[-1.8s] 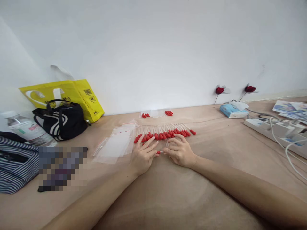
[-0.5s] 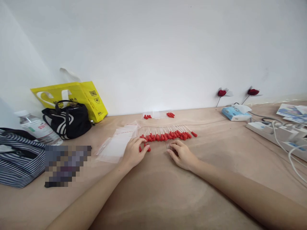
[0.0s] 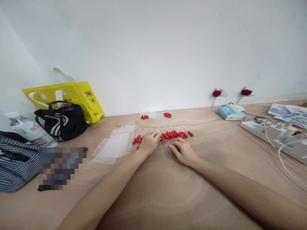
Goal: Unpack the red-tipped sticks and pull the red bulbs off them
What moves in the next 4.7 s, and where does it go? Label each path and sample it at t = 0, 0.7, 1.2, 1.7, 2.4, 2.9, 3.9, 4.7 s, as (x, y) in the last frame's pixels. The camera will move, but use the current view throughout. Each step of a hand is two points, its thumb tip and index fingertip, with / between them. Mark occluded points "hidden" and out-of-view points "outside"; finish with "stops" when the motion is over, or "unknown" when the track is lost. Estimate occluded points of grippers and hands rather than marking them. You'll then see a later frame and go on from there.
red rubber bulb: hidden (158, 164) (157, 161) (158, 164) (156, 161) (132, 148) hidden (134, 150)
red rubber bulb: hidden hidden hidden hidden hidden hidden (133, 140) (157, 164)
clear glass tube: hidden (165, 163) (163, 162) (164, 163) (169, 157) (171, 147) hidden hidden
left hand: (159, 138)/(161, 137) (151, 166)/(156, 168) (158, 164)/(162, 159) (158, 164)/(163, 162) (155, 162)/(159, 159) (136, 147)/(133, 146) (136, 140)/(134, 144) (154, 166)/(153, 165)
right hand: (172, 146)/(170, 148) (167, 168)/(164, 162) (164, 164)/(164, 164) (165, 165)/(164, 167) (172, 159)/(171, 160) (172, 146)/(172, 146) (176, 151)/(173, 152) (167, 167)/(162, 162)

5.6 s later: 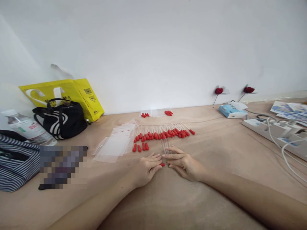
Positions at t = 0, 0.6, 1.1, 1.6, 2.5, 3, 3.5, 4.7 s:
red rubber bulb: (162, 165) (159, 165) (131, 145) (133, 145) hidden hidden hidden hidden
clear glass tube: (167, 165) (169, 163) (176, 144) (172, 147) hidden hidden hidden hidden
left hand: (160, 167)/(167, 162) (158, 168)/(164, 163) (135, 146)/(135, 141) (140, 145)/(135, 145) (146, 135)/(147, 134) (155, 161)/(158, 160) (161, 165)/(165, 157) (160, 160)/(165, 160)
right hand: (171, 167)/(165, 169) (174, 165)/(168, 166) (180, 147)/(177, 146) (174, 145)/(170, 146) (177, 146)/(174, 147) (175, 163)/(170, 150) (172, 161)/(168, 160) (170, 161)/(165, 160)

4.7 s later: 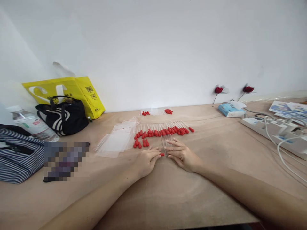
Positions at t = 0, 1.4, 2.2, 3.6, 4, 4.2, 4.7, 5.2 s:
red rubber bulb: (162, 155) (152, 137) stops
red rubber bulb: hidden hidden (154, 145) (161, 154) (157, 151) (155, 149) (156, 139) (156, 139)
clear glass tube: (167, 155) (171, 143) hidden hidden hidden hidden hidden hidden
clear glass tube: hidden hidden (165, 140) (167, 153) (169, 149) (174, 143) (175, 141) hidden
left hand: (160, 155)/(164, 156) (156, 138)/(153, 137) (151, 148)/(154, 145) (160, 154)/(162, 157) (154, 152)/(157, 152) (154, 150)/(157, 150) (160, 139)/(157, 140) (166, 133)/(164, 133)
right hand: (170, 157)/(165, 156) (173, 141)/(171, 143) (177, 144)/(173, 137) (170, 156)/(164, 155) (176, 151)/(171, 149) (177, 146)/(171, 142) (180, 142)/(173, 138) (175, 141)/(170, 138)

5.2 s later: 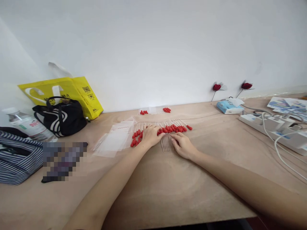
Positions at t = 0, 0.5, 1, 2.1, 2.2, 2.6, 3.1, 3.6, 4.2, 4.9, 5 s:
red rubber bulb: hidden (156, 138) (160, 150) (158, 155) (156, 154) (142, 142) (140, 137) hidden hidden hidden hidden
red rubber bulb: hidden hidden hidden hidden hidden hidden hidden (146, 129) (159, 152) (161, 150) (161, 150)
clear glass tube: hidden (165, 134) (167, 150) (164, 153) (166, 152) (176, 138) (174, 143) hidden hidden hidden hidden
left hand: (164, 132)/(162, 132) (153, 141)/(154, 140) (157, 153)/(159, 150) (157, 155)/(163, 155) (156, 154)/(162, 154) (145, 142)/(147, 134) (148, 135)/(145, 131) (148, 129)/(148, 129) (155, 153)/(157, 152) (161, 152)/(164, 148) (161, 151)/(164, 148)
right hand: (173, 140)/(168, 137) (172, 143)/(170, 132) (168, 151)/(165, 150) (168, 156)/(165, 156) (169, 155)/(166, 155) (180, 139)/(175, 136) (175, 140)/(173, 142) (175, 140)/(172, 140) (168, 153)/(165, 147) (167, 152)/(162, 150) (167, 152)/(162, 149)

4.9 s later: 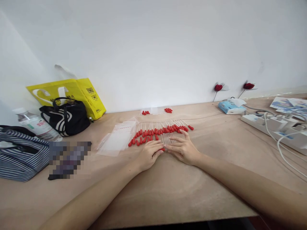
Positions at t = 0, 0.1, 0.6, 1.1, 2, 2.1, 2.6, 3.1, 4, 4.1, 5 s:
red rubber bulb: (163, 149) (163, 149) (164, 150) (161, 150) (138, 138) (138, 136) hidden hidden hidden hidden hidden
red rubber bulb: hidden hidden hidden hidden hidden hidden (143, 134) (158, 148) (161, 149) (162, 150) (147, 141)
clear glass tube: (167, 149) (168, 149) (169, 150) (168, 149) (176, 141) (176, 142) hidden hidden hidden hidden hidden
clear glass tube: hidden hidden hidden hidden hidden hidden hidden (167, 147) (167, 149) (167, 150) (167, 140)
left hand: (163, 151)/(166, 147) (162, 150)/(166, 147) (161, 152)/(165, 152) (159, 151)/(163, 153) (145, 136)/(142, 134) (145, 134)/(142, 135) (144, 130)/(141, 134) (156, 149)/(155, 150) (158, 151)/(163, 151) (158, 151)/(164, 152) (148, 144)/(151, 141)
right hand: (169, 151)/(164, 149) (169, 151)/(164, 149) (172, 152)/(165, 152) (174, 151)/(167, 151) (178, 140)/(176, 141) (177, 139)/(175, 141) (176, 140)/(175, 143) (170, 150)/(167, 140) (166, 150)/(161, 151) (166, 150)/(162, 151) (174, 145)/(165, 141)

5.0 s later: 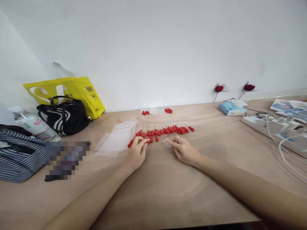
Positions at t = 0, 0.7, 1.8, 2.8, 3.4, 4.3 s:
red rubber bulb: (147, 142) (141, 139) hidden hidden hidden hidden
red rubber bulb: hidden hidden (155, 132) (161, 152) (161, 153) (133, 135)
clear glass tube: (167, 141) (158, 142) (156, 146) hidden hidden hidden
clear glass tube: hidden hidden hidden (166, 152) (166, 152) (164, 140)
left hand: (147, 145)/(151, 142) (146, 137)/(147, 135) (155, 128)/(154, 135) (161, 154)/(163, 152) (159, 153)/(163, 155) (135, 135)/(134, 131)
right hand: (174, 147)/(165, 142) (159, 142)/(158, 144) (177, 144)/(176, 145) (167, 155)/(163, 151) (169, 154)/(165, 154) (167, 140)/(164, 142)

